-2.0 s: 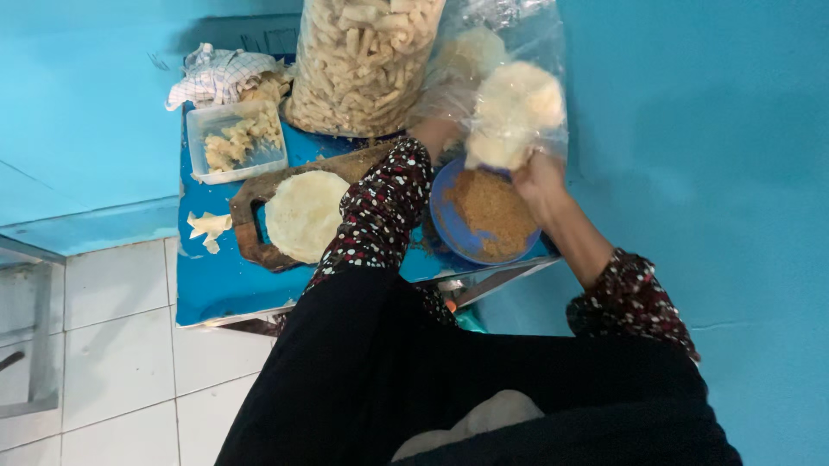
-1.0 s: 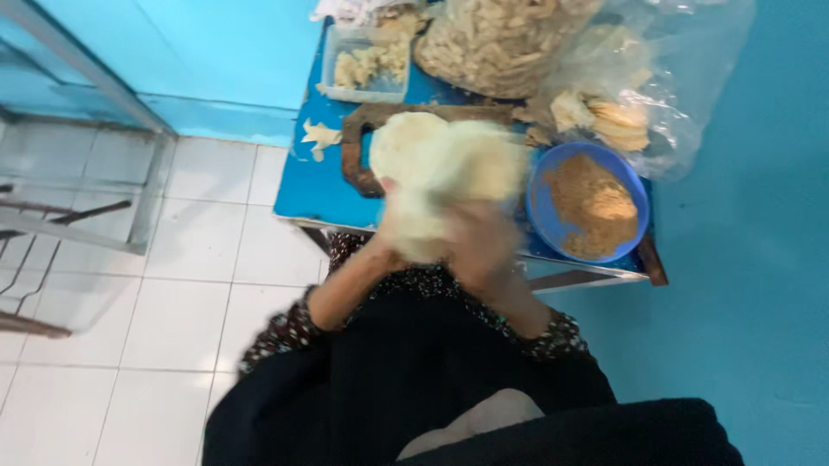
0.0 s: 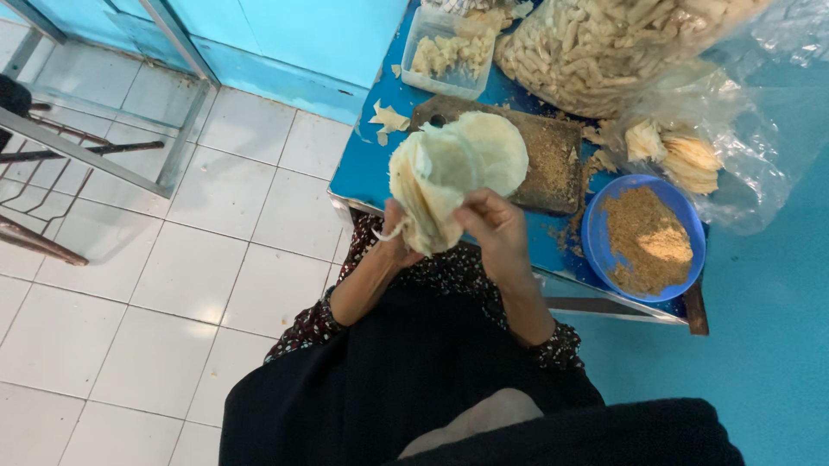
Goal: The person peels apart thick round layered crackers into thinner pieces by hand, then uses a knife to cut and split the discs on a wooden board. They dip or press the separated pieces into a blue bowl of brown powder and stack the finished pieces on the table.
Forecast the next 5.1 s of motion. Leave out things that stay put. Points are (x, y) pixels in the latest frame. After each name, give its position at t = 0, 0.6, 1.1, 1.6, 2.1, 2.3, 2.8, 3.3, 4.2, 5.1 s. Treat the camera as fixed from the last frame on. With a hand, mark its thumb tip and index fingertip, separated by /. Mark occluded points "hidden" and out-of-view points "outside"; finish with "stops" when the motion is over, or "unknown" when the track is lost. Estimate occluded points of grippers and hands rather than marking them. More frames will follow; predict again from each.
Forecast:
thick stack of round yellowish wrappers: (431, 185) (447, 196) (428, 227) (433, 226) (331, 183) (321, 185) (357, 171) stops
thin single wrapper sheet: hidden hidden hidden (463, 226) (553, 229) (584, 161) (481, 146) (479, 144) (540, 216) (529, 302)
left hand: (385, 202)/(444, 185) (460, 253)/(447, 171) (427, 208)/(434, 201) (413, 210)/(422, 199) (287, 189)/(309, 169) (274, 186)/(297, 165) (302, 160)/(333, 143) (317, 155)/(345, 140) (308, 143)/(306, 125) (480, 151)/(477, 147)
right hand: (458, 214)/(456, 208) (453, 210)/(458, 202) (462, 226)/(465, 219) (481, 225)/(482, 197) (583, 218)/(568, 199) (593, 156)/(602, 139) (478, 180)/(474, 172) (474, 180)/(477, 169) (568, 189)/(565, 192) (542, 285)/(541, 286)

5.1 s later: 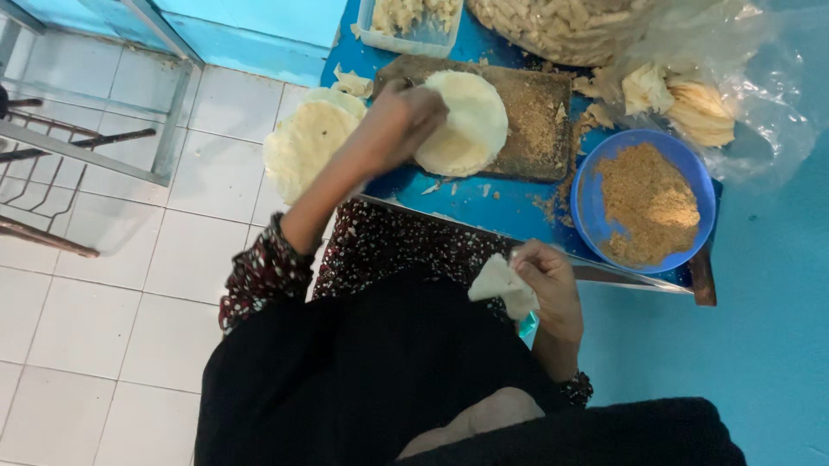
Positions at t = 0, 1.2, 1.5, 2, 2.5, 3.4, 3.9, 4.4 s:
neat stack of round pale wrappers: (460, 123) (459, 128) (457, 130) (443, 131) (434, 134) stops
thin single wrapper sheet: (503, 285) (499, 316) (502, 293) (517, 217) (481, 164) (470, 148) (453, 80) (431, 140)
left hand: (437, 118)/(434, 114) (445, 101)/(439, 78) (424, 111)/(426, 79) (441, 152)/(442, 127) (462, 183)/(460, 169) (427, 100)/(469, 105) (426, 85)/(431, 80) (407, 153)/(411, 144)
right hand: (516, 265)/(516, 266) (504, 286)/(503, 287) (517, 261)/(515, 261) (555, 194)/(565, 175) (513, 133)/(530, 93) (507, 112)/(523, 62) (502, 92)/(511, 55) (472, 173)/(460, 169)

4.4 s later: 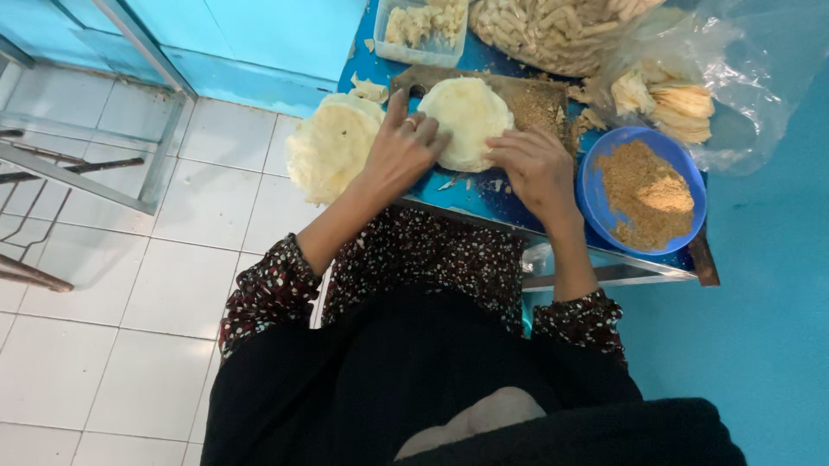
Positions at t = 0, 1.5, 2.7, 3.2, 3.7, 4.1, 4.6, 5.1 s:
thin single wrapper sheet: hidden (342, 139) (361, 127) (391, 152) (423, 191) (357, 152) (286, 119) (463, 127)
thin single wrapper sheet: hidden hidden hidden hidden (462, 166) (532, 178) (365, 147) (339, 145)
left hand: (434, 144)/(438, 136) (316, 172)/(290, 143) (375, 176)/(366, 151) (378, 169)/(399, 183) (383, 176)/(397, 181) (334, 130)/(348, 125) (256, 88)/(281, 92) (451, 102)/(438, 117)
right hand: (501, 158)/(490, 154) (349, 106)/(350, 110) (375, 149)/(362, 100) (403, 187)/(409, 176) (497, 143)/(488, 131) (565, 160)/(551, 137) (389, 108)/(389, 93) (482, 107)/(479, 76)

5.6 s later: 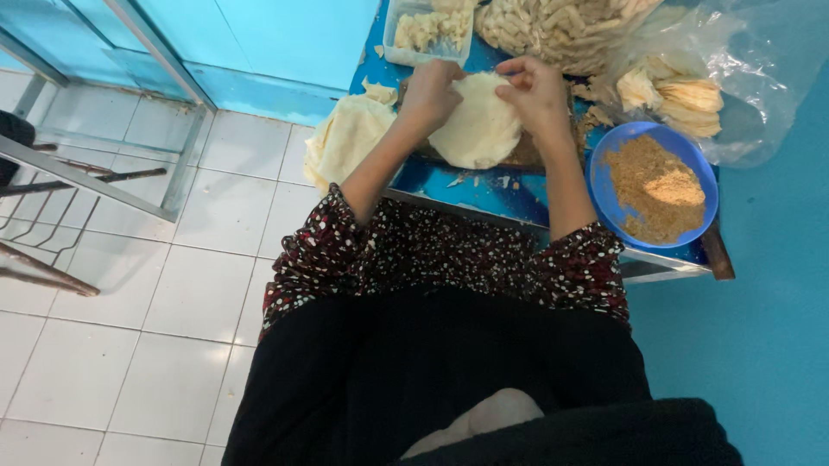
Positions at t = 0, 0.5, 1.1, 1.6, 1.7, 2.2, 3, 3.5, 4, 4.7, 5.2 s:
knife with wooden handle: (716, 251) (716, 251) (728, 235) (549, 151) (508, 107) (521, 100) (522, 111) (525, 107) (487, 99) (484, 105) (480, 101)
left hand: (466, 84)/(471, 65) (470, 117)/(476, 97) (480, 185)/(486, 143) (470, 173)/(473, 123) (470, 168)/(475, 116) (444, 89)/(436, 70) (439, 90)/(439, 85) (456, 130)/(475, 112) (454, 108)/(460, 86) (434, 115)/(484, 76) (434, 115)/(487, 74)
right hand: (487, 83)/(492, 58) (542, 121)/(555, 97) (735, 267)/(749, 242) (558, 186)/(577, 147) (521, 159)/(532, 125) (530, 144)/(543, 116) (530, 160)/(542, 129) (528, 151)/(539, 116) (497, 145)/(504, 112) (491, 147)/(501, 114) (488, 147)/(498, 111)

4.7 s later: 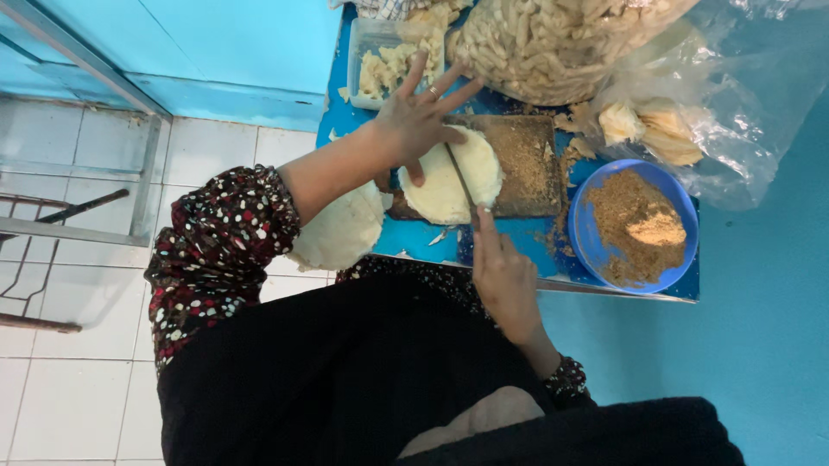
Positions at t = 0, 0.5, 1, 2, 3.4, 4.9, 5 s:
knife with wooden handle: (465, 189) (459, 184) (468, 189) (465, 194) (480, 198) (487, 225) (488, 229)
left hand: (413, 185)/(461, 139) (412, 185)/(464, 137) (412, 184)/(461, 142) (420, 178)/(447, 147) (437, 182)/(475, 157) (445, 204)/(472, 183) (443, 202)/(467, 181)
right hand: (475, 235)/(483, 200) (472, 234)/(480, 198) (479, 229)/(483, 198) (479, 241)/(485, 208) (500, 258)/(502, 222) (500, 280)/(505, 246) (499, 282)/(503, 247)

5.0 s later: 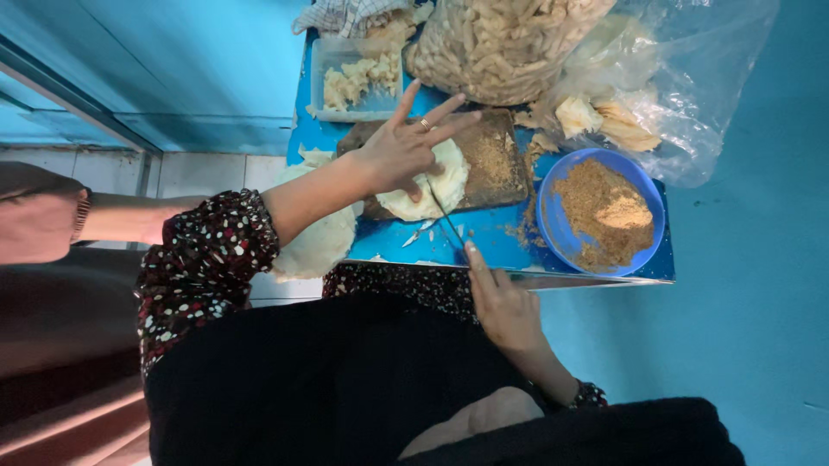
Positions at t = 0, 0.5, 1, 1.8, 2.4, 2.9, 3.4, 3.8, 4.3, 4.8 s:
knife with wooden handle: (449, 220) (448, 218) (486, 245) (430, 185) (436, 192) (443, 198) (424, 180) (444, 217) (508, 185) (474, 180)
left hand: (408, 200)/(428, 178) (409, 197)/(426, 178) (397, 215)/(400, 179) (388, 248)/(400, 186) (394, 193)/(399, 169) (386, 178)/(421, 147) (388, 176)/(423, 148) (385, 176)/(423, 145) (392, 213)/(391, 199) (392, 212)/(390, 206)
right hand: (466, 271)/(464, 237) (471, 278)/(469, 245) (528, 298)/(522, 265) (449, 232)/(448, 201) (458, 237)/(457, 206) (468, 244)/(465, 214) (439, 221)/(439, 188) (480, 277)/(475, 242) (489, 220)/(500, 188) (469, 226)/(484, 185)

